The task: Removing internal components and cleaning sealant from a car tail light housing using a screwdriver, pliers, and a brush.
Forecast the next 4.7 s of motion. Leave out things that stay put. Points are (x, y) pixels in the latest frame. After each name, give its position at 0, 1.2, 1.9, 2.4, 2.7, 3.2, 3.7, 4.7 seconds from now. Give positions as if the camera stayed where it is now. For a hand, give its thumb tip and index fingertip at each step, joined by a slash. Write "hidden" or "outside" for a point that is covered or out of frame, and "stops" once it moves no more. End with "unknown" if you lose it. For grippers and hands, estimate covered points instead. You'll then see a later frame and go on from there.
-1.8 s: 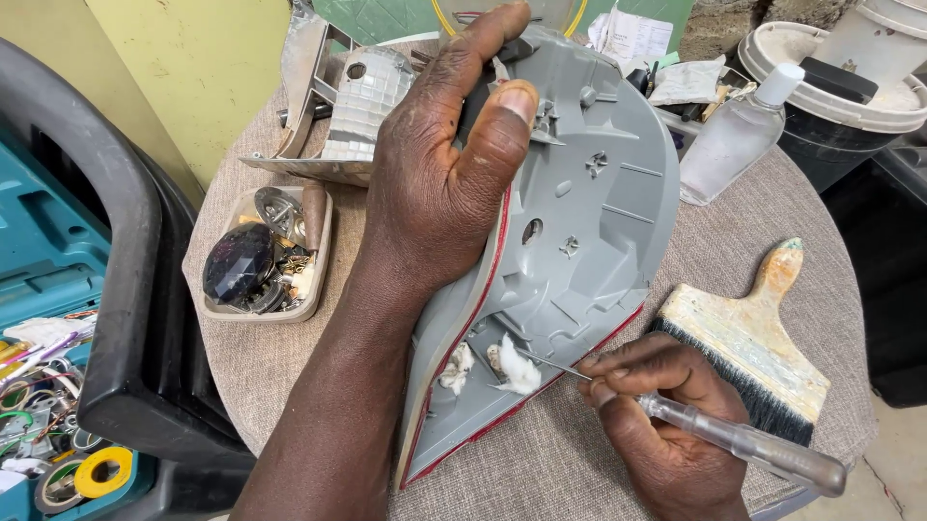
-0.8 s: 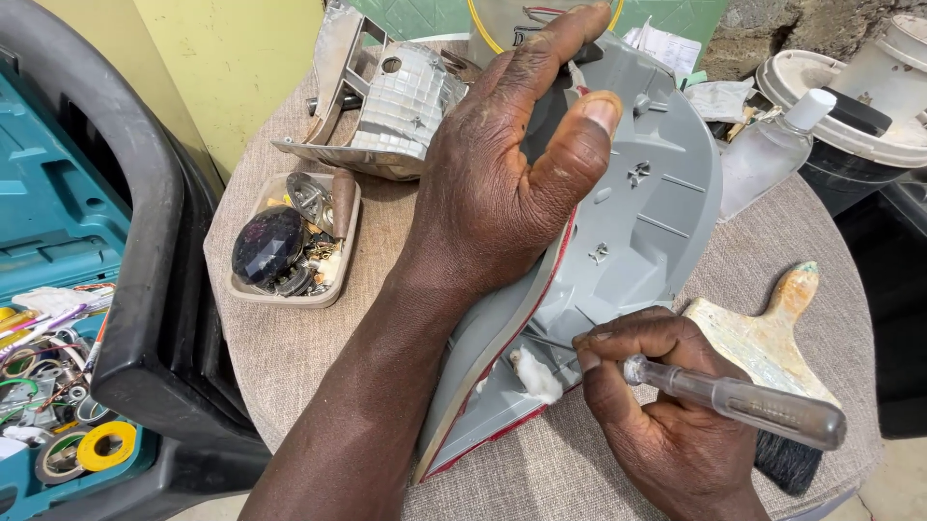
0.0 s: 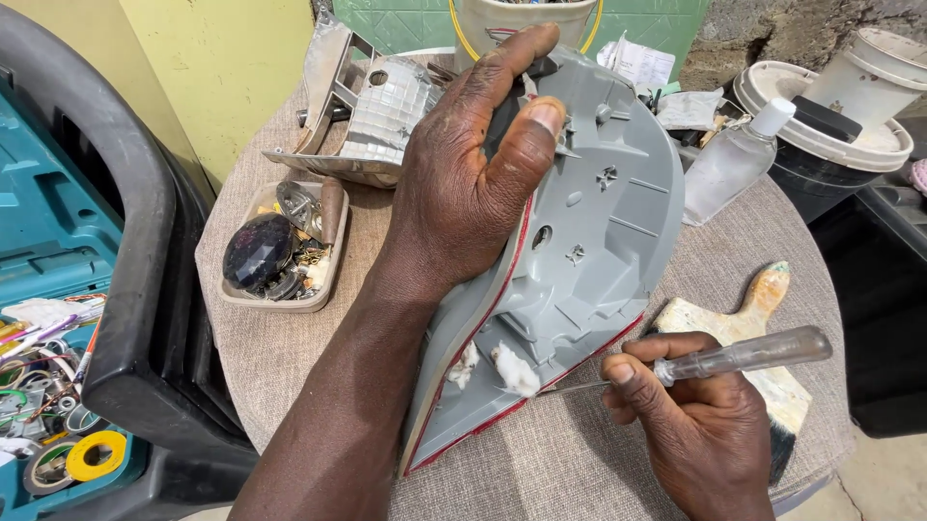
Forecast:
clear-handled screwdriver: (688, 368) (616, 463) (581, 460) (601, 441) (602, 445) (609, 422) (601, 415) (690, 407)
white cotton wad: (514, 370) (499, 368) (496, 335) (491, 338) (500, 332) (484, 351) (491, 331) (519, 350)
left hand: (548, 112)/(550, 32) (535, 111)/(537, 33) (538, 107)/(545, 32) (534, 106)/(543, 39) (532, 108)/(545, 56) (534, 111)/(549, 77) (529, 110)/(545, 62) (535, 109)/(544, 50)
right hand: (615, 359)/(625, 360) (579, 436)/(551, 418) (545, 411)/(522, 401) (546, 401)/(523, 395) (550, 395)/(531, 389) (541, 395)/(529, 398) (536, 375)/(511, 374) (653, 389)/(623, 372)

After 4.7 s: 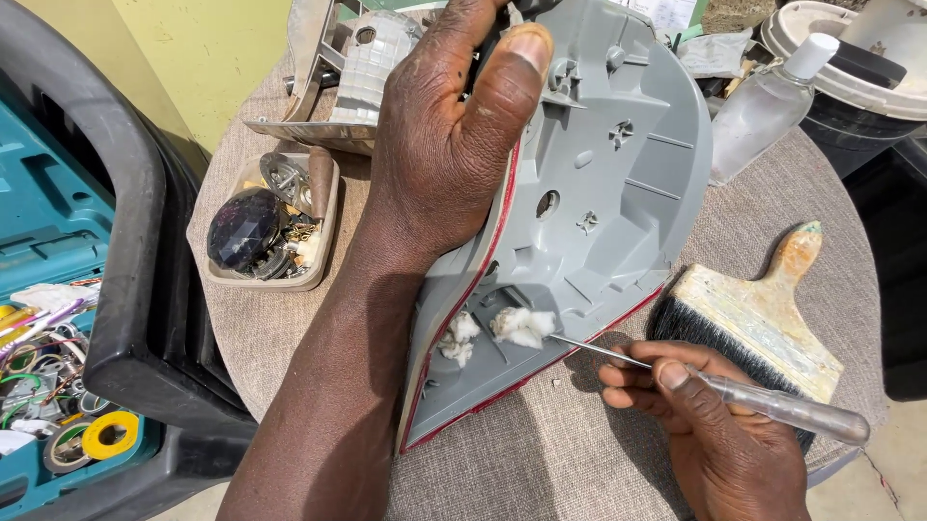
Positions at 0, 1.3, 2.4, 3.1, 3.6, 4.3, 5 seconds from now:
clear-handled screwdriver: (710, 384) (601, 417) (651, 419) (647, 436) (609, 404) (601, 466) (602, 456)
white cotton wad: (524, 326) (482, 313) (505, 322) (500, 329) (485, 313) (526, 336) (510, 322)
left hand: (527, 44)/outside (515, 38)/outside (517, 40)/outside (520, 42)/(520, 62) (518, 43)/(535, 12) (647, 86)/(606, 123) (523, 44)/outside
right hand: (669, 364)/(636, 346) (545, 399)/(528, 376) (592, 398)/(575, 376) (591, 418)/(572, 401) (545, 378)/(534, 372) (555, 419)/(551, 415) (561, 426)/(547, 404)

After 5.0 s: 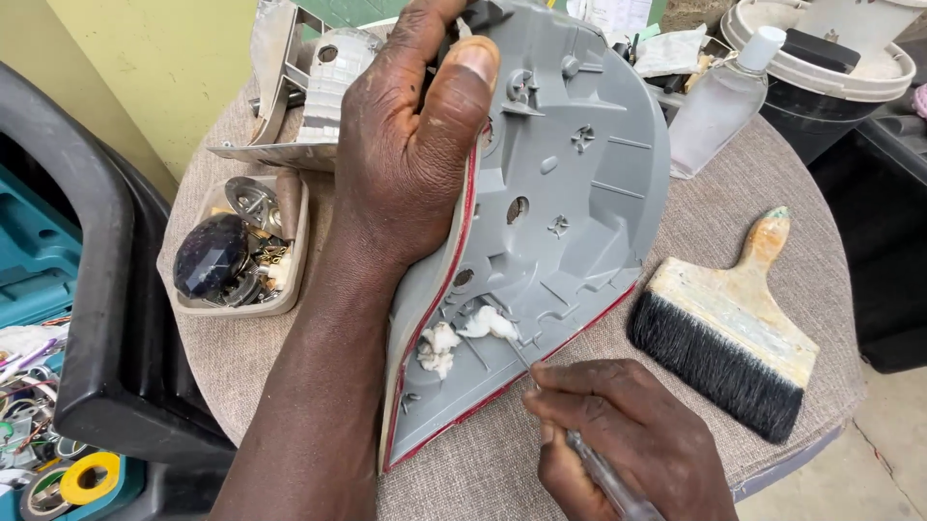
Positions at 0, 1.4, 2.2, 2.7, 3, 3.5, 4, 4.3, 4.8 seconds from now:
grey tail light housing with red rim: (529, 239) (524, 228) (520, 229) (523, 230) (516, 228) stops
clear-handled screwdriver: (585, 452) (558, 454) (588, 430) (571, 426) (651, 387) (537, 459) (630, 429) (624, 454) (643, 454)
white cotton wad: (488, 324) (445, 341) (466, 314) (447, 332) (471, 326) (449, 329) (458, 344) (498, 358) (474, 355)
stained cotton wad: (437, 349) (450, 317) (486, 288) stops
left hand: (473, 50)/outside (465, 32)/(479, 49) (459, 40)/(473, 49) (457, 43)/(478, 33) (458, 43)/(460, 74) (449, 39)/(464, 54) (449, 37)/(467, 45) (457, 41)/(473, 36) (457, 40)/(475, 41)
right hand: (544, 424)/(530, 403) (516, 433)/(492, 407) (531, 384)/(520, 367) (518, 396)/(504, 379) (599, 344)/(566, 351) (491, 458)/(494, 415) (585, 428)/(554, 393) (615, 498)/(597, 446) (616, 459)/(587, 434)

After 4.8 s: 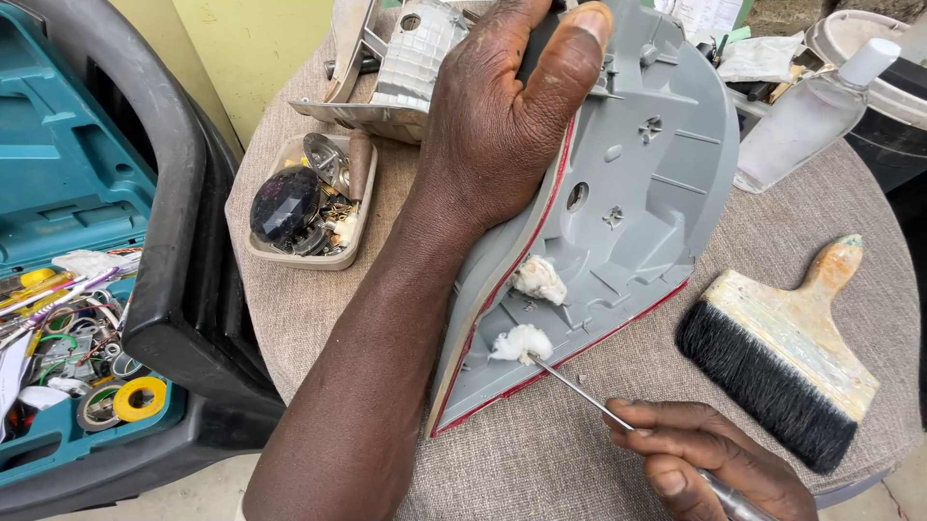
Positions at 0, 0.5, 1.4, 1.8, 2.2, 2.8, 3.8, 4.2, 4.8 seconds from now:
clear-handled screwdriver: (688, 466) (603, 435) (632, 442) (609, 436) (632, 420) (579, 456) (567, 506) (593, 512) (583, 512)
white cotton wad: (521, 344) (497, 316) (503, 318) (504, 312) (510, 315) (502, 333) (475, 403) (473, 400) (470, 394)
left hand: (585, 24)/(588, 29) (580, 28)/(585, 28) (579, 21)/(579, 38) (579, 27)/(577, 41) (591, 18)/outside (576, 25)/outside (543, 18)/outside (549, 18)/(569, 9) (547, 20)/outside
right hand: (658, 467)/(629, 438) (540, 394)/(535, 378) (581, 413)/(559, 398) (547, 390)/(542, 373) (569, 393)/(550, 381) (527, 439)/(516, 421) (528, 511)/(537, 490) (527, 501)/(530, 489) outside/(508, 486)

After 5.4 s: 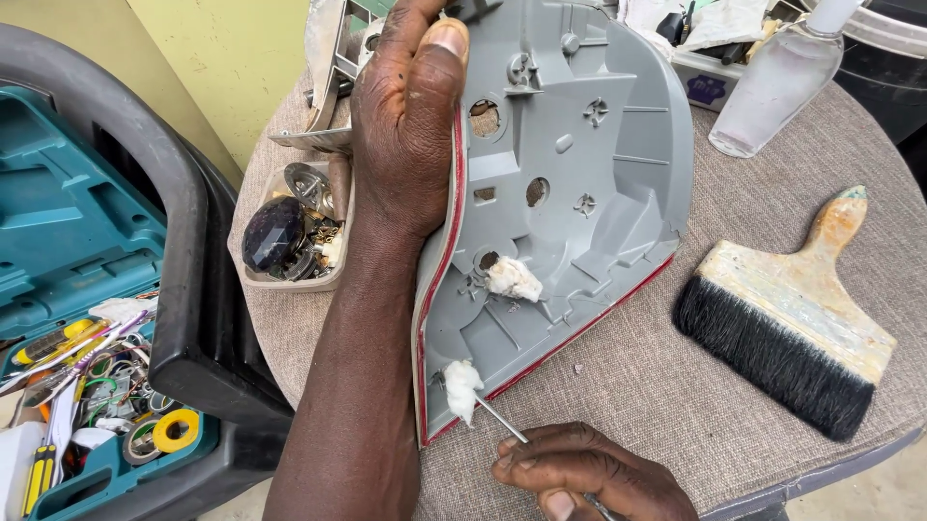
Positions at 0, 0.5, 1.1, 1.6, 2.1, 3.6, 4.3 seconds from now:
clear-handled screwdriver: (572, 480) (592, 434) (647, 446) (624, 456) (591, 429) (507, 433) (494, 437)
white cotton wad: (462, 388) (478, 330) (476, 373) (449, 393) (456, 328) (443, 313) (438, 291)
right hand: (547, 496)/(507, 472) (538, 411)/(506, 403) (603, 443)/(572, 425) (571, 453)/(533, 447) (528, 401)/(497, 384) (467, 424)/(443, 418) (445, 427)/(430, 402)

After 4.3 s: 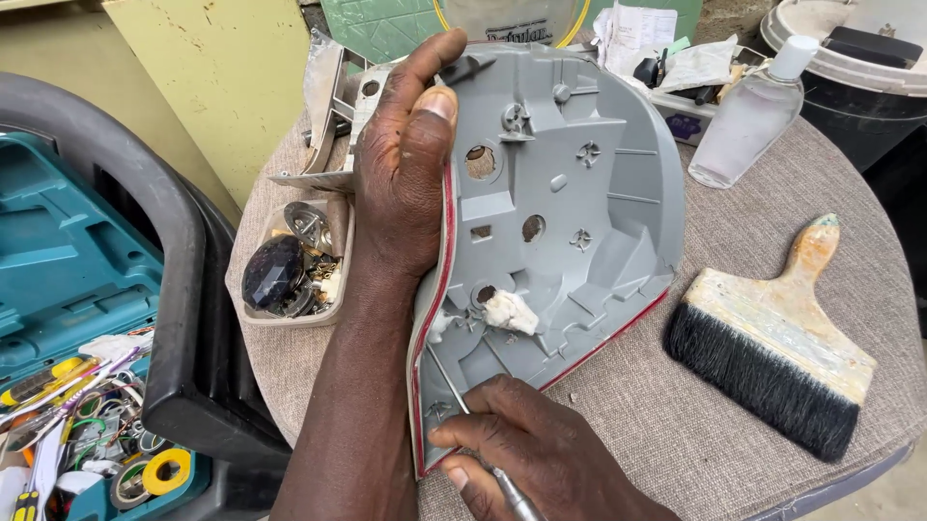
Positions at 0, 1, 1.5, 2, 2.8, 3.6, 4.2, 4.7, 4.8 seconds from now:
clear-handled screwdriver: (495, 472) (503, 475) (512, 477) (532, 476) (545, 456) (594, 450) (562, 434) (623, 373) (646, 352)
white cotton wad: (437, 327) (440, 338) (452, 365) (470, 363) (462, 348) (474, 349) (464, 328) (488, 246) (493, 245)
right hand: (447, 463)/(432, 437) (462, 455)/(448, 425) (483, 481)/(471, 461) (498, 474)/(481, 470) (511, 444)/(494, 436) (543, 431)/(512, 428) (521, 421)/(497, 384) (551, 318)/(514, 323) (580, 298)/(538, 309)

